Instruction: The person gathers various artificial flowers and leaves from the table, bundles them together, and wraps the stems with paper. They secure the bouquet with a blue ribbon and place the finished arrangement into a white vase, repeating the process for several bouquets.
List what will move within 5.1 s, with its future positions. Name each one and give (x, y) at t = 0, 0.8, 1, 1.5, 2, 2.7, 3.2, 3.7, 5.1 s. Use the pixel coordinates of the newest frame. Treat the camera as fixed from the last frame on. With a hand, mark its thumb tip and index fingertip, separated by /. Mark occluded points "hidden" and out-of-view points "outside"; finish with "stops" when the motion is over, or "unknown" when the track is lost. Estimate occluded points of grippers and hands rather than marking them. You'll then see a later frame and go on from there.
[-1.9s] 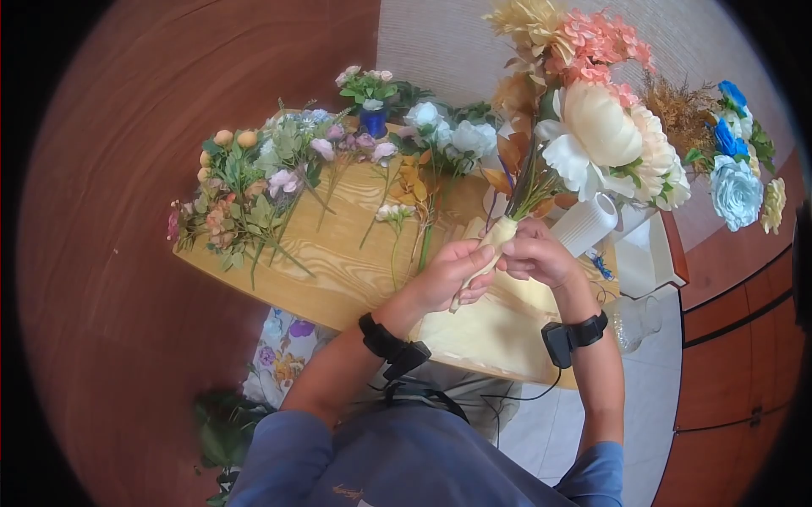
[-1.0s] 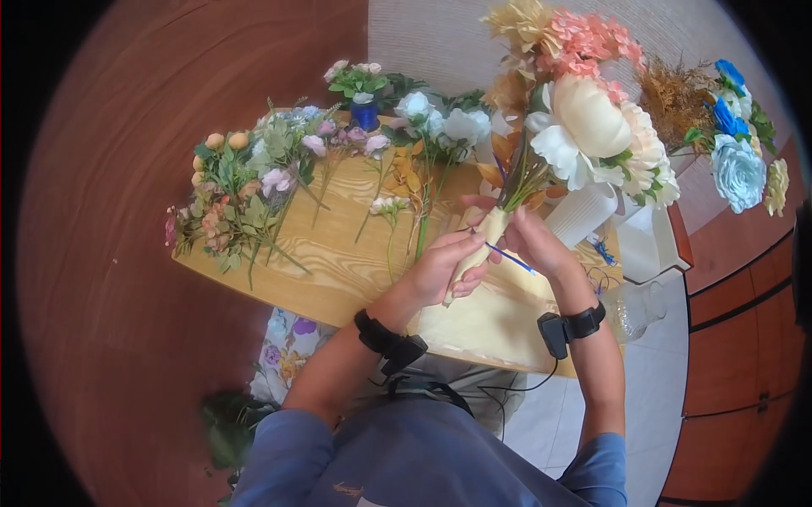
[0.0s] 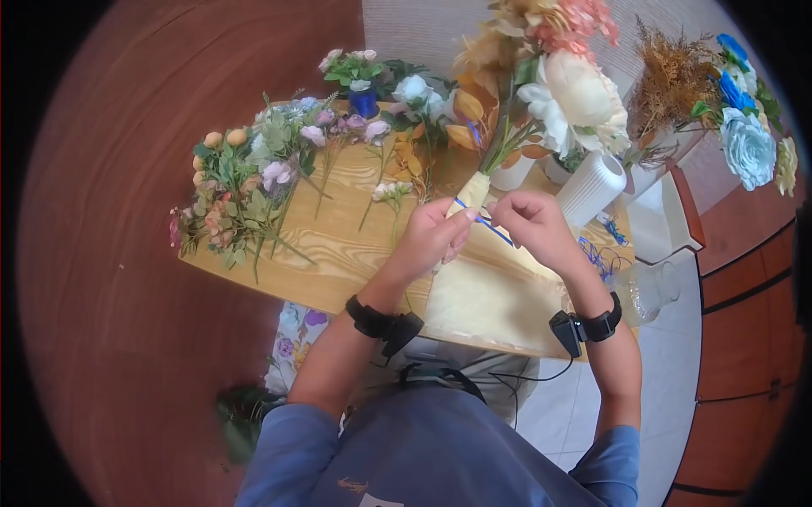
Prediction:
cream, pink and yellow bouquet: (539, 108) (498, 84) (507, 83) (488, 86) (487, 69) (515, 74) (504, 77) (544, 86) (552, 105)
thin blue ribbon: (485, 221) (449, 204) (457, 226) (467, 169) (492, 194) (476, 200) (509, 208) (495, 244) (499, 243)
left hand: (472, 212)/(476, 221) (449, 209)/(447, 209) (462, 212)/(462, 205) (452, 199)/(458, 202) (447, 184)/(463, 191) (456, 197)/(476, 211) (457, 198)/(473, 207) (478, 217)/(492, 233) (477, 210)/(504, 242)
right hand: (493, 208)/(497, 225) (457, 200)/(465, 215) (442, 192)/(447, 209) (490, 192)/(477, 198) (507, 196)/(499, 200) (487, 188)/(475, 190) (511, 184)/(505, 193) (487, 206)/(484, 209) (510, 182)/(514, 220)

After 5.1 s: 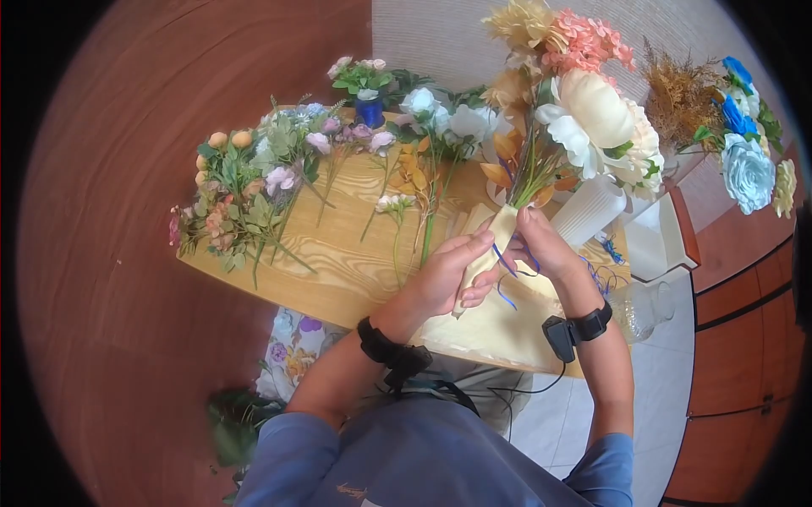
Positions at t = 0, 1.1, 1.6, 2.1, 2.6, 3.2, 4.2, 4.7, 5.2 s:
cream, pink and yellow bouquet: (561, 129) (528, 107) (528, 104) (486, 95) (526, 96) (475, 99) (469, 101) (498, 88) (500, 88)
thin blue ribbon: (502, 262) (480, 244) (466, 233) (452, 223) (466, 233) (455, 222) (428, 218) (452, 232) (455, 233)
left hand: (483, 230)/(507, 261) (472, 228)/(473, 229) (461, 239)/(464, 235) (444, 215)/(457, 235) (448, 224)/(467, 248) (447, 220)/(461, 228) (436, 220)/(446, 237) (432, 226)/(449, 250) (435, 229)/(452, 255)
right hand: (516, 203)/(518, 240) (475, 221)/(476, 229) (435, 220)/(451, 229) (481, 207)/(475, 213) (462, 220)/(447, 214) (470, 219)/(479, 234) (459, 184)/(449, 197) (444, 239)/(418, 195) (439, 231)/(427, 218)

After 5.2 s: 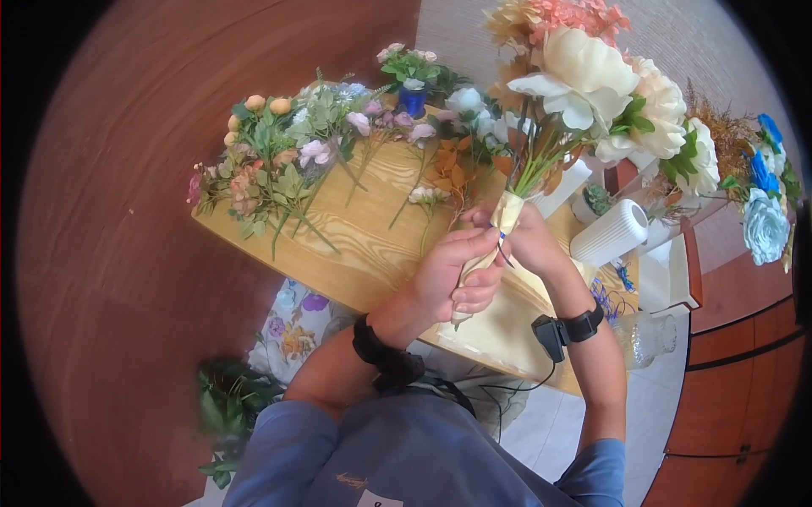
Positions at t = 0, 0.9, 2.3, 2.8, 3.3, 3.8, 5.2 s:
cream, pink and yellow bouquet: (571, 108) (531, 110) (556, 109) (485, 113) (439, 119) (436, 145) (421, 160)
thin blue ribbon: (500, 236) (485, 260) (483, 242) (466, 221) (446, 234) (440, 235) (448, 240)
left hand: (485, 229)/(499, 257) (476, 220)/(477, 217) (470, 235)/(483, 265) (449, 218)/(461, 237) (437, 226)/(447, 244) (434, 236)/(442, 248) (444, 237)/(444, 233)
right hand: (482, 231)/(471, 217) (464, 214)/(475, 233) (477, 230)/(461, 235) (489, 218)/(491, 228) (469, 214)/(459, 221) (448, 246)/(450, 242) (450, 217)/(445, 209)

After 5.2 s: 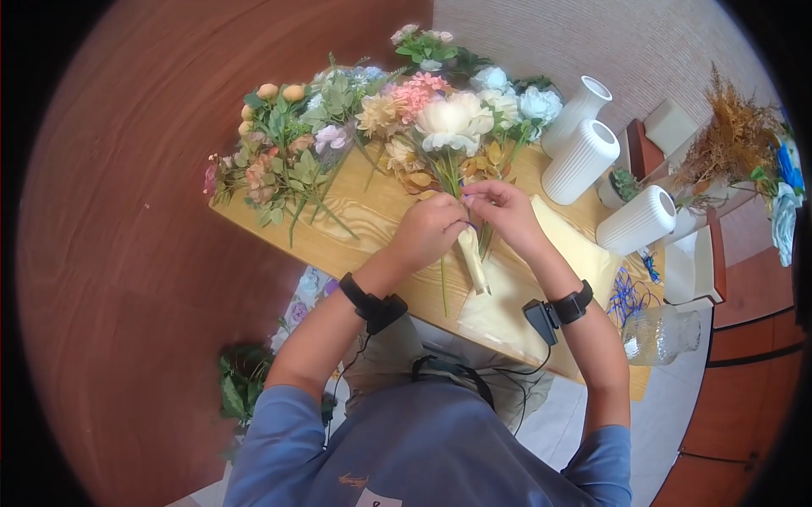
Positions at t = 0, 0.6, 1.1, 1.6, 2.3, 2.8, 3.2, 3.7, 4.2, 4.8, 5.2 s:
thin blue ribbon: (468, 224) (460, 204) (457, 218) (455, 212) (450, 209) (455, 211) (452, 209) (449, 213) (449, 213) (451, 223) (449, 231)
left hand: (464, 221)/(464, 218) (454, 221)/(462, 214) (455, 221)/(459, 216) (448, 222)/(453, 213) (446, 214)/(444, 210) (449, 218)/(445, 217) (449, 216)/(449, 215) (443, 219)/(445, 209) (444, 214)/(445, 211) (443, 220)/(442, 222) (443, 218)/(442, 225)
right hand: (470, 201)/(465, 193) (464, 198)/(460, 190) (466, 221)/(468, 222) (463, 212)/(464, 214) (460, 208)/(461, 210) (464, 202)/(463, 206) (458, 198)/(458, 203) (457, 204)/(458, 207) (456, 202)/(456, 208) (455, 208)/(456, 210) (454, 234)/(457, 233)

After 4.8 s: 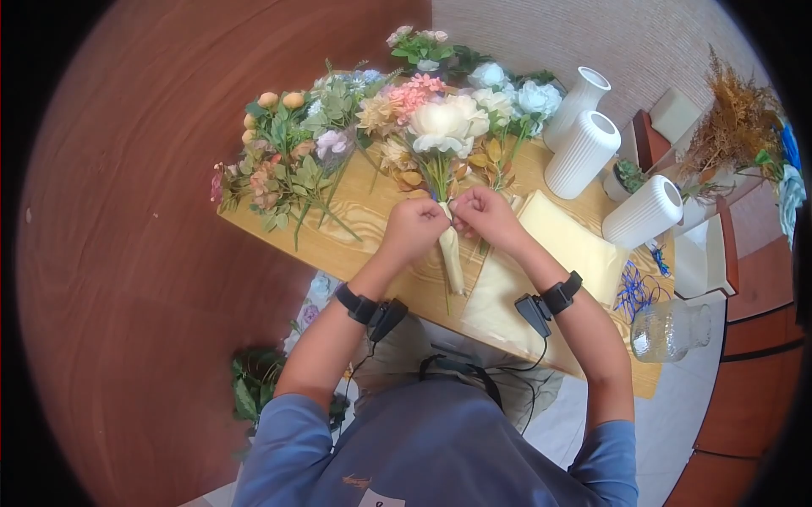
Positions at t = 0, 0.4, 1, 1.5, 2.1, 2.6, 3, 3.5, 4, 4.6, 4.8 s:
cream, pink and yellow bouquet: (431, 147) (431, 147) (431, 147) (431, 147) (416, 103) (440, 24) (669, 16) hidden hidden (769, 357) (762, 356)
left hand: (443, 219)/(441, 221) (443, 218)/(442, 225) (431, 230)/(425, 231) (435, 225)/(431, 232) (452, 202)/(452, 209) (510, 190)/(501, 179) (676, 220)/(679, 203) unknown
right hand: (454, 206)/(455, 209) (453, 233)/(457, 232) (472, 232)/(479, 233) (463, 229)/(476, 237) (456, 230)/(461, 221) (516, 205)/(519, 182) (663, 252)/(673, 215) (779, 334)/(781, 322) (743, 342)/(738, 343) (731, 345)/(741, 339) (720, 346)/(733, 341)

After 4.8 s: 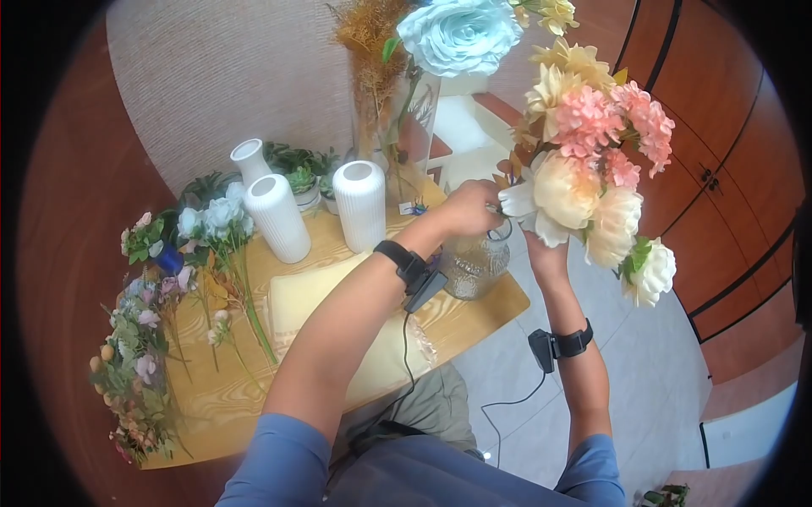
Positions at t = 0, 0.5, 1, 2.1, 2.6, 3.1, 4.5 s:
cream, pink and yellow bouquet: (577, 171) (526, 183) (541, 170) (516, 180) stops
pale blue rose bunch: (223, 243) (223, 243) (223, 243) (223, 243) (223, 243) (221, 249) (194, 216)
left hand: (499, 223)/(499, 211) (492, 261)/(491, 216) (495, 255)/(481, 212) (420, 262)/(411, 242) (243, 334)/(238, 336) (243, 345)/(246, 353) (236, 342)/(239, 353)
right hand: (521, 219)/(532, 198) (502, 229)/(512, 204) (508, 223)/(508, 215) (493, 258)/(496, 272) (254, 318)/(265, 308) (256, 338)/(270, 329) (256, 328)/(262, 319)

